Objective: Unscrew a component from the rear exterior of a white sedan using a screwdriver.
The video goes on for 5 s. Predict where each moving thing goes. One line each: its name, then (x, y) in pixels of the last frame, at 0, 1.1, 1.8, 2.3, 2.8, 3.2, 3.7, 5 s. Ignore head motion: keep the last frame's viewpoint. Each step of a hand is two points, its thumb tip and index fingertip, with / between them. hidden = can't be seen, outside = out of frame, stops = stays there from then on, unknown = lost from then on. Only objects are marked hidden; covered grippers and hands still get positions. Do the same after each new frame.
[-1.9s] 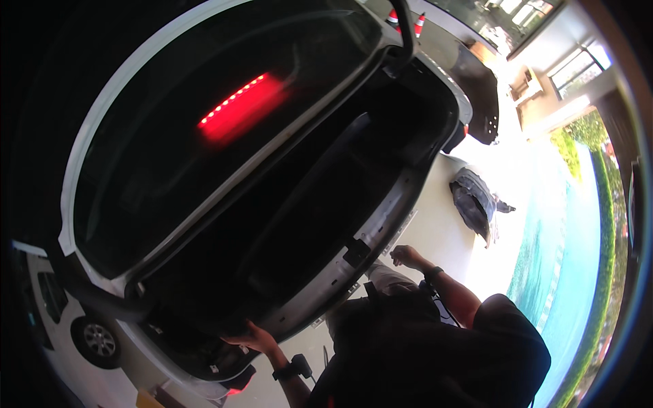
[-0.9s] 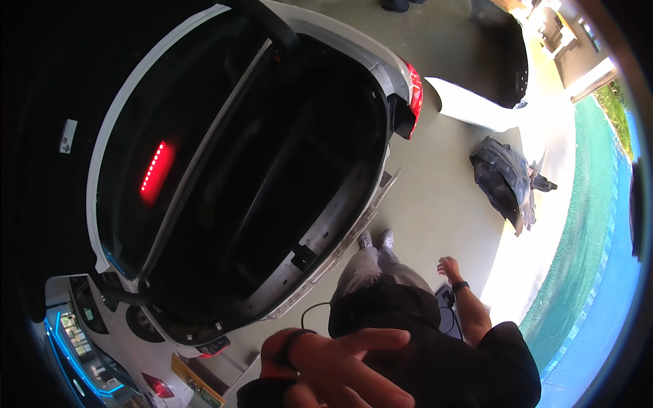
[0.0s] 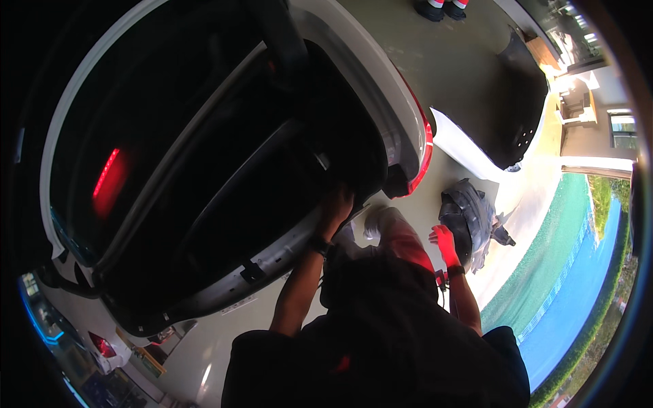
left hand: (353, 190)/(347, 187) (350, 185)/(347, 179) (344, 86)/(342, 84) (336, 89)/(334, 86) (337, 98)/(334, 91) (342, 94)/(341, 94) (341, 92)/(338, 92) (343, 93)/(335, 85)
right hand: (434, 227)/(431, 229) (426, 189)/(424, 191) (439, 207)/(437, 209) (434, 223)/(432, 223) (433, 232)/(430, 231) (431, 227)/(430, 226) (430, 227)/(427, 226) unknown

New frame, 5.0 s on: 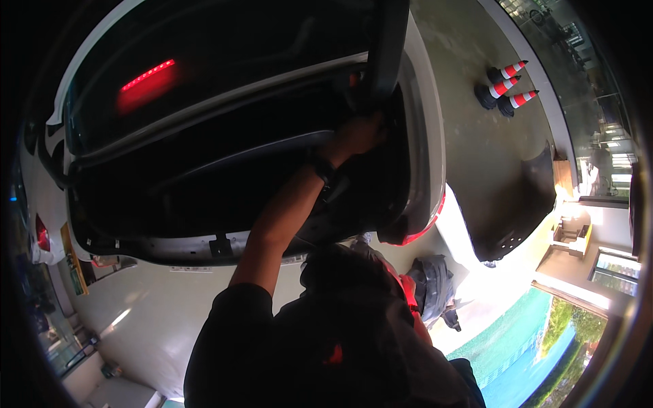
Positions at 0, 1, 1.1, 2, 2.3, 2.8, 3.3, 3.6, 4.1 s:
left hand: (384, 130)/(380, 120) (391, 160)/(380, 153) (391, 160)/(380, 150) (346, 160)/(342, 150) (309, 168)/(313, 159) (241, 110)/(235, 108) (264, 129)/(260, 128) (281, 164)/(270, 150) (252, 159)/(248, 161)

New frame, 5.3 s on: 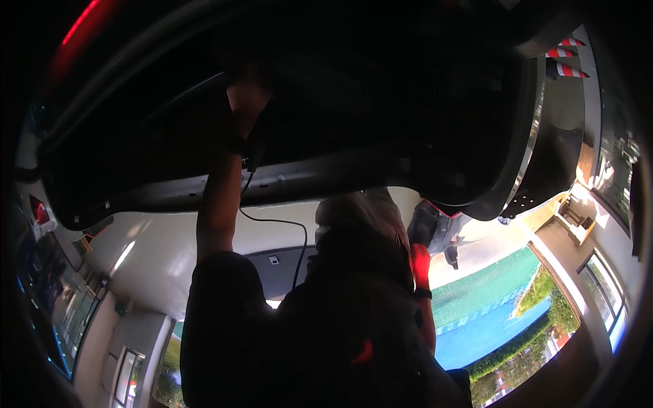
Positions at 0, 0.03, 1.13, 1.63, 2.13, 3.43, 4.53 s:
left hand: (271, 75)/(267, 66) (274, 78)/(270, 69) (334, 219)/(334, 209) (337, 256)/(344, 255) (301, 280)/(307, 281) (253, 298)/(255, 295) (94, 233)/(96, 229)
right hand: (419, 243)/(415, 243) (419, 242)/(415, 243) (437, 193)/(438, 202) (432, 188)/(431, 193) (407, 215)/(407, 216) (201, 205)/(205, 204) (135, 178)/(140, 176)

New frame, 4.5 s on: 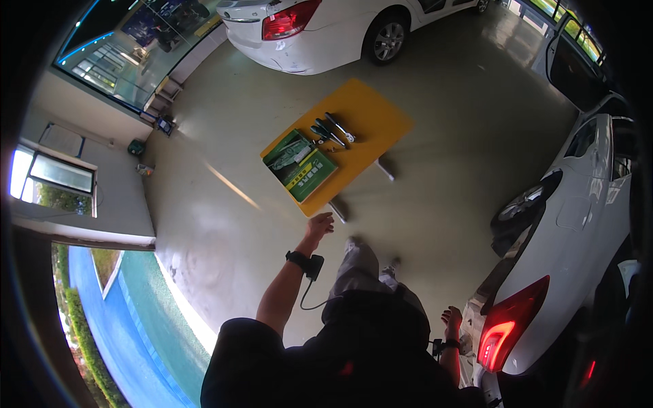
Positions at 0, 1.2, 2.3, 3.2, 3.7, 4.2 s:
green-handled screwdriver: (330, 133) (330, 133) (329, 130) (406, 196) (471, 183) (513, 160)
left hand: (331, 212)/(332, 211) (328, 162)/(328, 156) (316, 140)/(321, 133) (393, 215)/(399, 212) (452, 209)/(454, 202) (506, 158)/(503, 164)
right hand: (454, 305)/(452, 304) (390, 305)/(390, 306) (305, 324)/(304, 322) (404, 296)/(403, 294) (444, 212)/(450, 212) (489, 179)/(490, 185)

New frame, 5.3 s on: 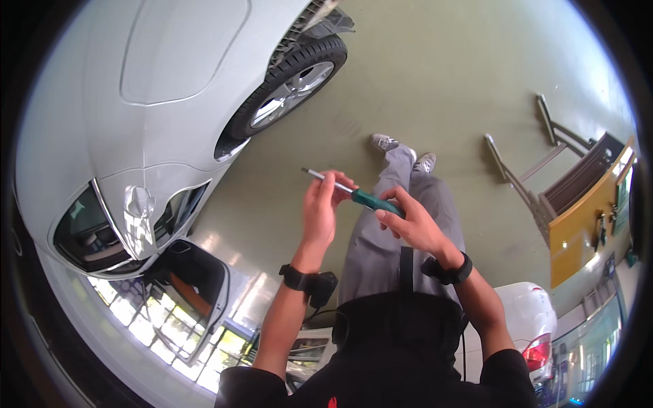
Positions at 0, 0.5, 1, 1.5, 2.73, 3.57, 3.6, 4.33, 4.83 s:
green-handled screwdriver: (357, 195) (411, 180) (423, 163) (386, 138) (336, 52) (329, 48) (329, 48) (322, 57) (328, 56)
left hand: (332, 171)/(346, 172) (401, 164)/(410, 167) (405, 143)/(414, 145) (374, 117)/(375, 115) (299, 34)/(310, 33) (295, 30)/(305, 31) (294, 30)/(304, 31) (295, 35)/(308, 36) (307, 39)/(318, 39)
right hand: (385, 211)/(388, 206) (429, 199)/(428, 198) (442, 176)/(437, 179) (408, 157)/(408, 173) (356, 61)/(367, 81) (349, 57)/(359, 79) (348, 57)/(357, 78) (336, 78)/(349, 72) (374, 70)/(360, 86)

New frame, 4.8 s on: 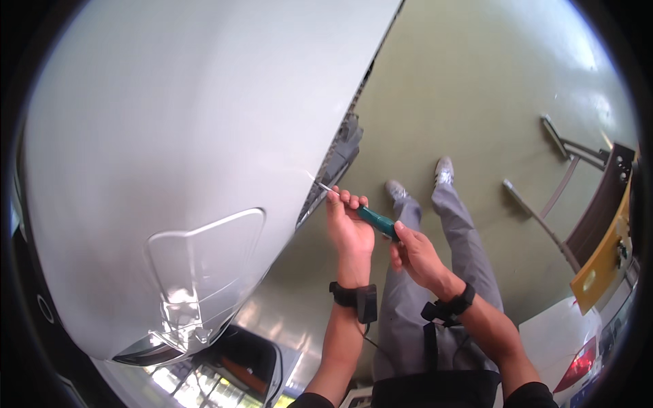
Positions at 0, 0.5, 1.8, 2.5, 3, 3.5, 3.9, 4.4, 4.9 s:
green-handled screwdriver: (360, 210) (369, 172) (370, 207) (357, 201) (357, 204) (361, 203) (366, 204) (366, 198) (362, 194)
left hand: (336, 193)/(346, 189) (373, 186)/(370, 183) (348, 182)/(355, 185) (340, 179)/(344, 180) (340, 182)/(344, 184) (341, 185)/(345, 181) (367, 189)/(365, 192) (380, 187)/(376, 189) (373, 186)/(370, 185)
right hand: (403, 220)/(393, 235) (386, 207)/(388, 208) (398, 226)/(402, 216) (386, 223)/(384, 221) (390, 222)/(382, 224) (387, 229)/(392, 218) (387, 228)/(398, 214) (399, 203)/(389, 216) (394, 210)/(391, 210)

